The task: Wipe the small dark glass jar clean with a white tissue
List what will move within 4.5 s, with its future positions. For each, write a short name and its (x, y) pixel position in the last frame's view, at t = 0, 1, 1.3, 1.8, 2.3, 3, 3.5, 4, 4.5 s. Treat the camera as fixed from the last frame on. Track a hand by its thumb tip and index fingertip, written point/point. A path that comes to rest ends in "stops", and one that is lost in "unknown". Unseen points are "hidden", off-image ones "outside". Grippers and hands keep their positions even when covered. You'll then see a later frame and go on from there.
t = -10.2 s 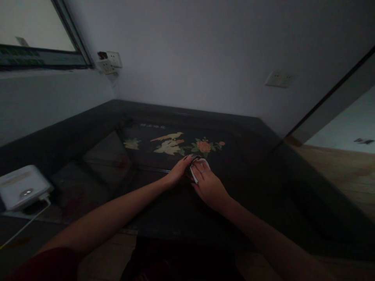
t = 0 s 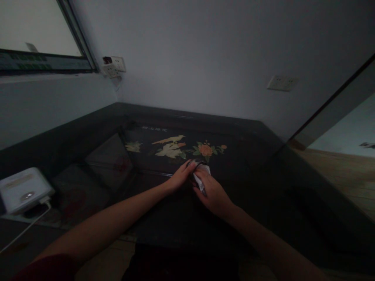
white tissue: (201, 176) (201, 176) (201, 177) (201, 177) (201, 176) (202, 176) (202, 178) (207, 173) (224, 159)
left hand: (196, 163)/(199, 165) (196, 164)/(200, 166) (195, 163)/(199, 165) (197, 164)/(200, 166) (196, 163)/(199, 164) (196, 164)/(199, 166) (197, 165)/(200, 167) (194, 161)/(201, 165) (189, 155)/(201, 163)
right hand: (196, 187)/(191, 173) (196, 185)/(191, 175) (196, 187)/(191, 174) (196, 185)/(191, 174) (196, 187)/(191, 173) (196, 186)/(191, 174) (197, 186)/(193, 178) (207, 172)/(203, 170) (227, 159)/(225, 154)

